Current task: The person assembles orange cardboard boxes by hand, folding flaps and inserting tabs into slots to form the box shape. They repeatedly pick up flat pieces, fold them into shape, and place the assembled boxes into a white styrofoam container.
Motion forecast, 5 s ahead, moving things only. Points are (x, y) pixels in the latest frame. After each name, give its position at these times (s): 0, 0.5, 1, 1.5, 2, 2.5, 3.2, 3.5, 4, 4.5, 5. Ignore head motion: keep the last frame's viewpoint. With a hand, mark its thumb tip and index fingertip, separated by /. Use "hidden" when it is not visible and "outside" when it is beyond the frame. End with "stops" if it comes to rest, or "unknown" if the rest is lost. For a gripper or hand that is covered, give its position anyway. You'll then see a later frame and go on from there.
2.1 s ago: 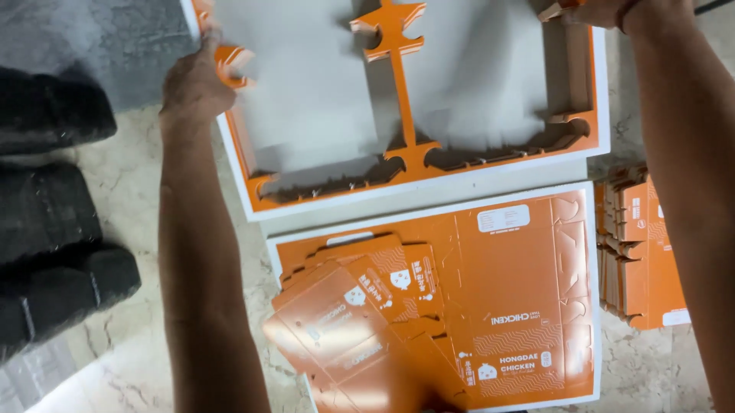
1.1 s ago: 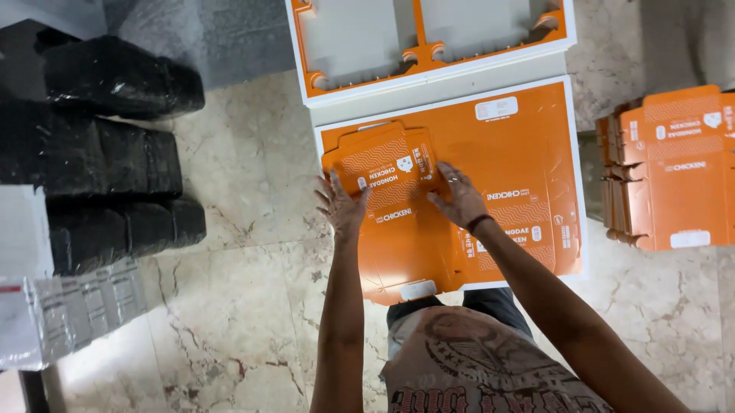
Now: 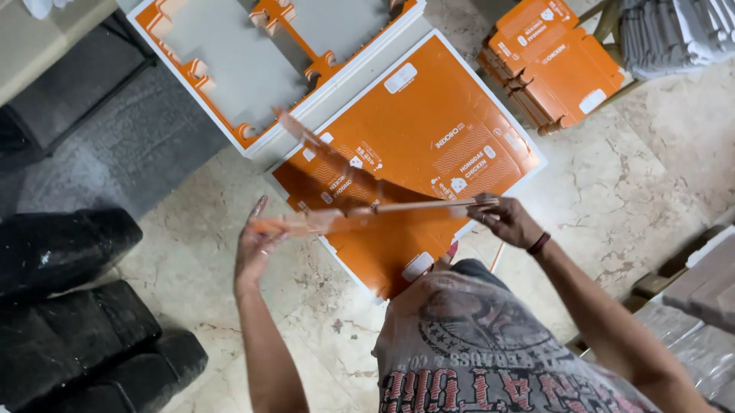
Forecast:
bunch of flat orange box blanks: (370, 211) (375, 209) (380, 207) (377, 177) (382, 210) (448, 163) (578, 63) (559, 58) stops
left hand: (291, 234)/(266, 199) (310, 228)/(262, 189) (291, 230)/(230, 187) (263, 179)/(270, 164) (307, 239)/(266, 220) (378, 174)/(362, 151) outside outside (416, 197)/(391, 192) (365, 284)/(350, 289) (358, 298)/(353, 290)
right hand: (466, 216)/(463, 216) (471, 200)/(467, 189) (474, 203)/(466, 195) (450, 176)/(449, 162) (469, 199)/(483, 164) (564, 159)/(560, 155) (666, 97)/(671, 94) (624, 108)/(622, 123) (572, 158)/(570, 163) (529, 152)/(537, 148) (552, 169)/(549, 154)

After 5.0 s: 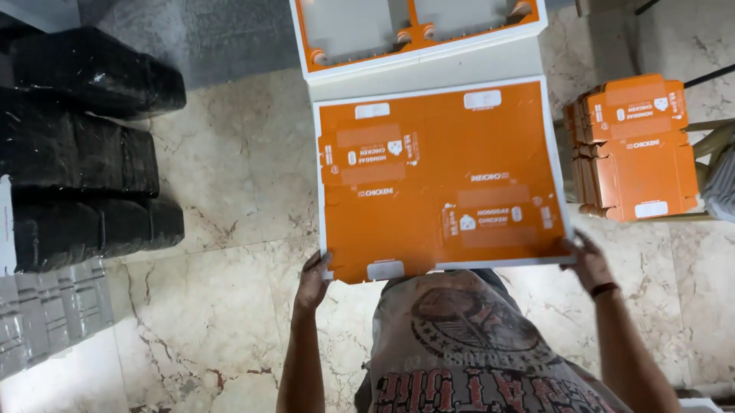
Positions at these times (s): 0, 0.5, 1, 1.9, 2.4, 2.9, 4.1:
single flat orange box blank: (377, 195) (377, 195) (383, 188) (678, 160) (641, 149) (644, 156) (644, 156)
left hand: (331, 254)/(331, 246) (349, 249)/(336, 235) (359, 272)/(350, 277) (463, 230)/(457, 228) (457, 263)/(442, 260) (399, 255)/(374, 253) (531, 239)/(538, 180)
right hand: (568, 243)/(574, 228) (573, 228)/(567, 205) (459, 238)/(463, 221) (689, 232)/(701, 235) (676, 202)/(680, 204) (671, 212)/(679, 224) (547, 228)/(538, 248)

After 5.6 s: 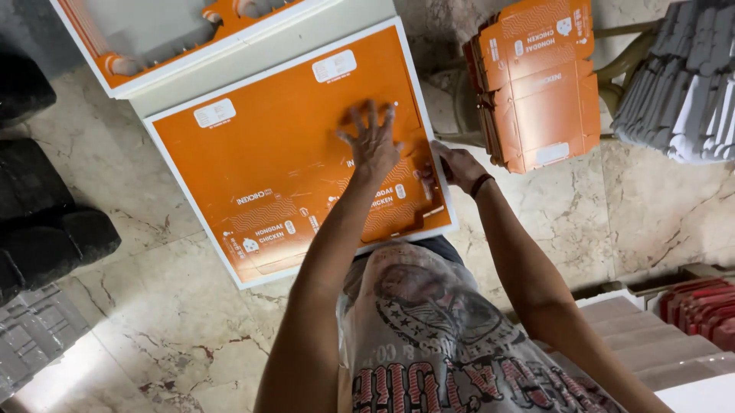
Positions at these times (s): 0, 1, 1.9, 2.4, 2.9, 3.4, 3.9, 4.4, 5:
bunch of white-edged orange die-cut sheets: (301, 158) (302, 153) (326, 141) (323, 148) (331, 142) (337, 147) (337, 150) (333, 143) (340, 149)
left hand: (402, 148)/(389, 109) (400, 137)/(372, 90) (333, 218)/(334, 181) (338, 207)/(328, 159) (304, 256)/(306, 204) (312, 251)/(312, 201) (305, 247)/(310, 200) (292, 231)/(309, 203) (311, 249)/(314, 204)
right hand: (433, 144)/(433, 164) (419, 123)/(416, 155) (356, 230)/(355, 232) (341, 239)/(348, 234) (315, 253)/(319, 256) (322, 248)/(334, 256) (318, 248)/(331, 253) (313, 253)/(330, 249) (304, 255)/(326, 246)

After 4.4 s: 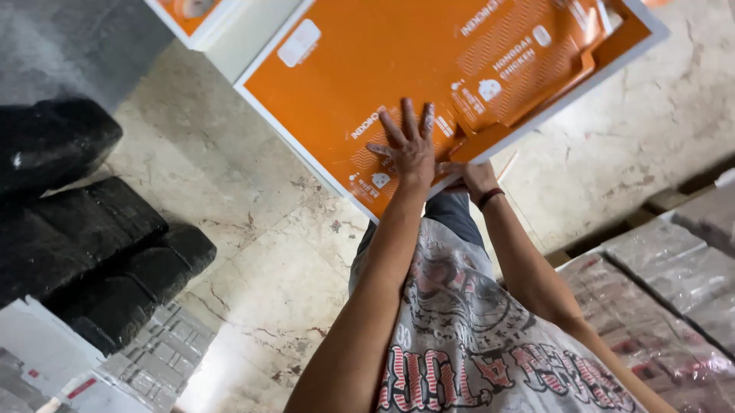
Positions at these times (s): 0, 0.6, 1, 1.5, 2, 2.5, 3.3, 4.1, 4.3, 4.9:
bunch of white-edged orange die-cut sheets: (419, 63) (433, 62) (424, 76) (424, 78) (419, 94) (420, 96) (427, 66) (424, 58) (418, 61) (403, 68)
left hand: (419, 155)/(432, 115) (440, 174)/(435, 118) (436, 133)/(403, 86) (441, 129)/(398, 76) (408, 204)/(389, 143) (374, 183)/(384, 132) (340, 189)/(343, 189) (327, 174)/(357, 182) (332, 168)/(359, 176) (322, 162)/(343, 174)
right hand: (444, 176)/(457, 172) (443, 174)/(458, 164) (480, 141)/(457, 144) (478, 151)/(468, 157) (394, 211)/(399, 220) (372, 222)/(379, 240) (412, 236)/(429, 251) (341, 168)/(367, 172) (332, 167)/(365, 165) (329, 173)/(362, 176)

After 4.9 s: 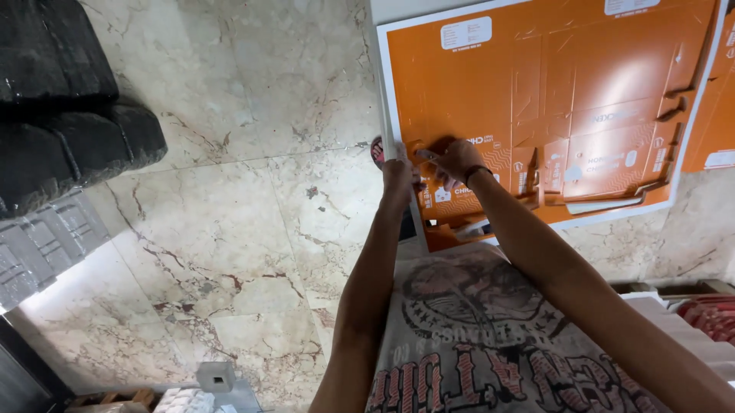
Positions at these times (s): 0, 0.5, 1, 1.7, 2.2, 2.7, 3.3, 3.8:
bunch of white-edged orange die-cut sheets: (542, 109) (551, 127) (553, 122) (531, 121) (535, 111) (541, 112) (552, 109) (545, 122)
left hand: (402, 143)/(412, 164) (407, 151)/(428, 170) (444, 194)/(430, 189) (424, 242)/(405, 225) (515, 137)/(495, 97) (512, 131)/(494, 77) (517, 133)/(499, 76) (554, 154)/(531, 170)
right hand: (413, 160)/(435, 177) (423, 167)/(429, 170) (510, 171)/(515, 172) (512, 196)/(530, 185) (535, 185)/(538, 179) (541, 176)/(537, 168) (560, 184)/(561, 182) (533, 193)/(541, 184)

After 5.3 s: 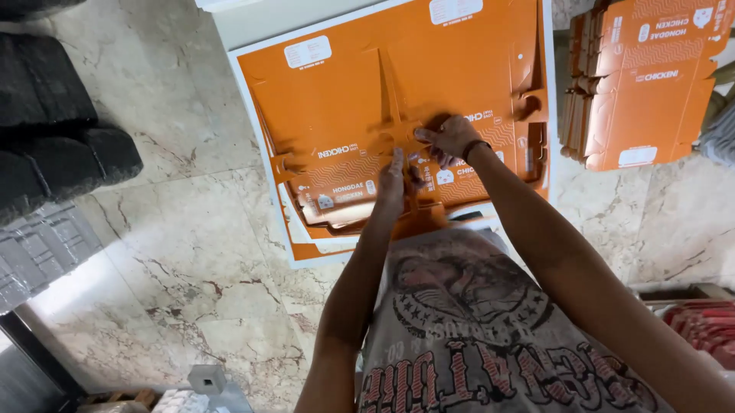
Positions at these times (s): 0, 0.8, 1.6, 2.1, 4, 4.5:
bunch of white-edged orange die-cut sheets: (396, 126) (398, 118) (407, 138) (403, 130) (464, 96) (359, 102)
left hand: (398, 148)/(416, 161) (397, 190)/(423, 168) (377, 164)/(396, 114) (410, 110)/(438, 73) (329, 198)/(326, 137) (372, 216)/(374, 205)
right hand: (412, 137)/(433, 157) (432, 207)/(428, 204) (440, 215)/(443, 241) (443, 217)/(430, 211) unknown

